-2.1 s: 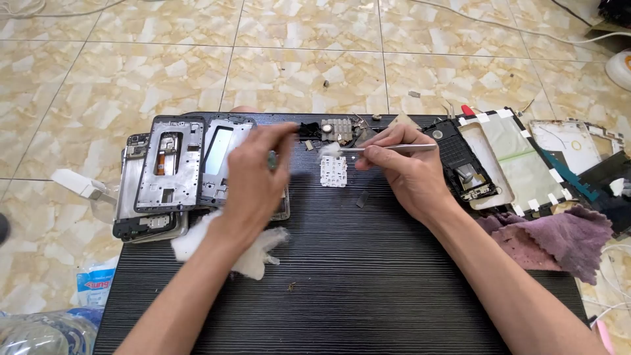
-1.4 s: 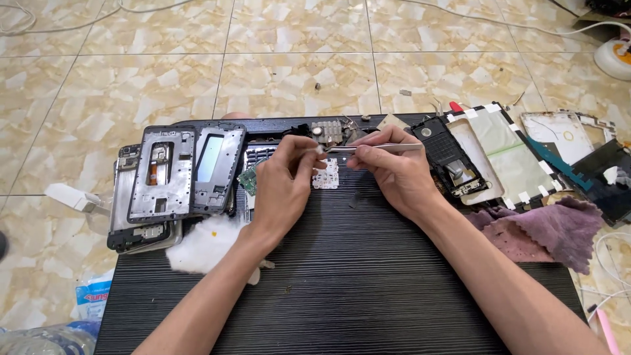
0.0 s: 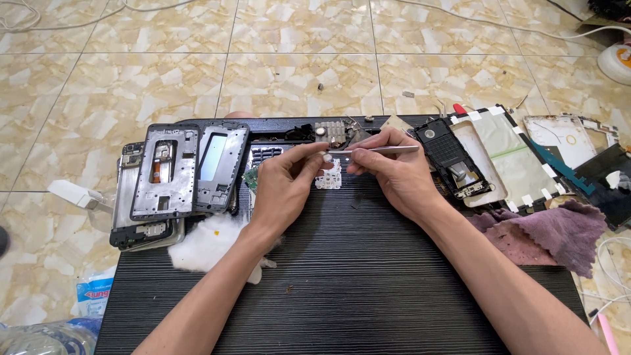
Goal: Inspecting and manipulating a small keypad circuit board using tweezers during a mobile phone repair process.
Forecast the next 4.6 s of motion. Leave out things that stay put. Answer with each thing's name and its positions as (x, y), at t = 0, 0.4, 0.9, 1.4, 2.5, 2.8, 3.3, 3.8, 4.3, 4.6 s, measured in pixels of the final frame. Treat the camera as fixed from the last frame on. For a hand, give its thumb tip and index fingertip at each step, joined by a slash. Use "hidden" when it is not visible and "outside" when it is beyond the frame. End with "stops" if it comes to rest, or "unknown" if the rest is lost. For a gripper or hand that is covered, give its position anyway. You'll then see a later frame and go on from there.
metal tweezers: (373, 150) (370, 153) (373, 147) (374, 146) (371, 152) (371, 148) (372, 148) (372, 148) (371, 150) (365, 160)
left hand: (320, 158)/(330, 143) (322, 159)/(330, 143) (319, 155)/(324, 148) (324, 156)/(326, 147) (326, 155)/(329, 143) (322, 151)/(323, 140) (319, 152)/(313, 139) (320, 154)/(318, 138) (320, 161)/(317, 131) (330, 158)/(331, 151)
right hand: (352, 153)/(362, 149) (347, 157)/(358, 150) (355, 151)/(365, 146) (357, 149)/(365, 143) (351, 156)/(361, 151) (352, 153)/(362, 147) (354, 153)/(363, 145) (353, 153)/(363, 146) (350, 153)/(362, 150) (342, 165)/(353, 158)

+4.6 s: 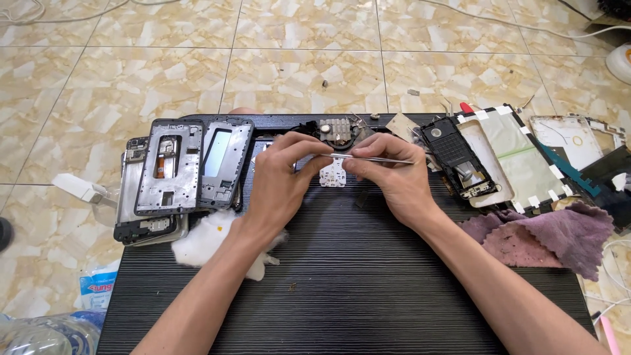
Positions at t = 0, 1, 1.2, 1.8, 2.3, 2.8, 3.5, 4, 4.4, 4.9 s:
metal tweezers: (369, 159) (220, 158) (165, 173) (116, 178) (101, 195) (100, 196) (101, 197) (138, 189) (268, 168) (390, 148)
small cotton wad: (326, 155) (188, 138) (126, 152) (77, 159) (66, 174) (66, 175) (67, 177) (97, 169) (240, 155) (362, 144)
clear spray bottle with white trigger head: (86, 190) (86, 190) (84, 189) (80, 186) (46, 188) (51, 182) (50, 183) (78, 183) (94, 183) (94, 183)
left hand: (333, 156)/(335, 149) (155, 149)/(164, 118) (53, 180)/(51, 145) (106, 203)/(37, 165) (84, 178)/outside (96, 170)/(12, 156) (102, 176)/(23, 163) (125, 190)/(39, 170) (22, 177)/outside (293, 134)/(297, 126)
right hand: (345, 163)/(357, 156) (217, 156)/(208, 173) (165, 175)/(153, 192) (115, 179)/(95, 198) (99, 195)/(82, 213) (101, 194)/(80, 214) (98, 195)/(80, 217) (132, 188)/(121, 209) (310, 173)/(297, 170) (399, 151)/(386, 147)

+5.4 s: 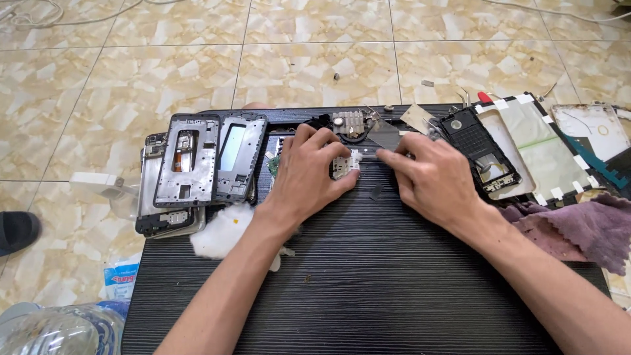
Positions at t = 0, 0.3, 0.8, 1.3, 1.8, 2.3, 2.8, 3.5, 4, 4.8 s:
right hand: (398, 159)/(382, 159) (392, 162)/(375, 159) (393, 161)/(377, 162) (393, 154)/(377, 153) (398, 151)/(383, 152) (393, 152)/(377, 153) (391, 153)/(376, 152) (394, 149)/(379, 149) (385, 156)/(375, 152) (395, 150)/(379, 150)

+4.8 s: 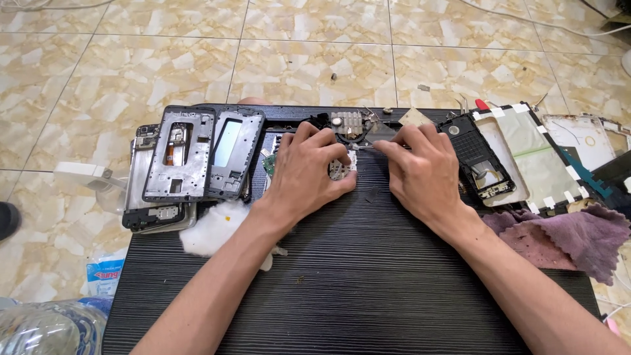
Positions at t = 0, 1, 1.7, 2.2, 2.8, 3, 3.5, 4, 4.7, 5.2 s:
metal tweezers: (379, 147) (377, 146) (376, 146) (373, 149) (376, 147) (374, 147) (374, 147) (375, 149) (387, 159) (410, 144)
small cotton wad: (355, 147) (353, 147) (352, 147) (350, 151) (353, 150) (350, 149) (351, 148) (352, 152) (354, 134) (358, 144)
right hand: (394, 147)/(378, 147) (387, 143)/(377, 145) (390, 145)/(373, 146) (387, 147)/(371, 150) (390, 144)/(374, 147) (386, 145)/(370, 148) (388, 143)/(373, 146) (390, 147)/(372, 150) (385, 153)/(369, 150) (388, 144)/(377, 134)

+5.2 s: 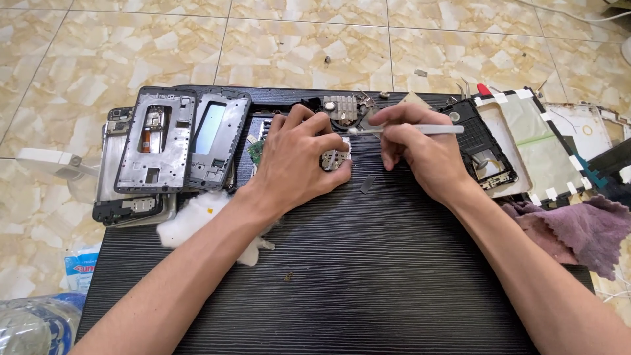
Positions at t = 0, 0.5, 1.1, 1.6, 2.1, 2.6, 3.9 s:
metal tweezers: (409, 130) (396, 137) (396, 135) (396, 136) (393, 141) (392, 151) (389, 152)
small cotton wad: (353, 130) (346, 138) (348, 137) (348, 136) (347, 141) (345, 143) (346, 137)
right hand: (386, 130)/(374, 120) (368, 142)/(368, 131) (370, 141)/(385, 131) (370, 140)/(383, 132) (368, 143)/(377, 135) (365, 142)/(374, 145) (358, 144)/(374, 149)

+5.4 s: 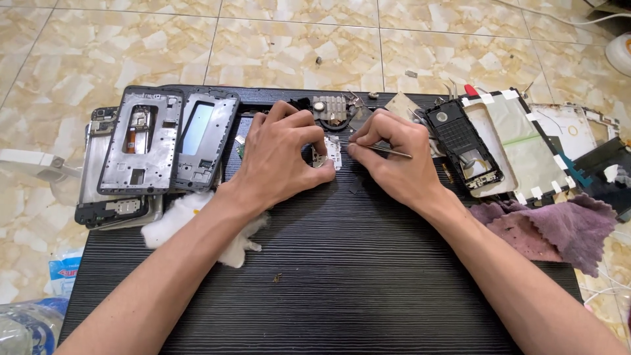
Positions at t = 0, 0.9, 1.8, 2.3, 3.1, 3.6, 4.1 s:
metal tweezers: (376, 148) (360, 168) (355, 191) (358, 173) (382, 171) (380, 172) (379, 166)
small cotton wad: (334, 140) (331, 144) (331, 145) (328, 149) (334, 167) (332, 167) (337, 158)
left hand: (329, 163)/(319, 160) (330, 162)/(317, 160) (330, 162)/(317, 160) (325, 161)/(319, 160) (315, 149)/(319, 157) (314, 151)/(320, 157) (326, 151)/(322, 153)
right hand: (350, 145)/(363, 148) (344, 157)/(356, 173) (343, 174)/(342, 187) (345, 168)/(348, 180) (348, 172)/(363, 175) (347, 167)/(361, 172) (352, 163)/(365, 163)

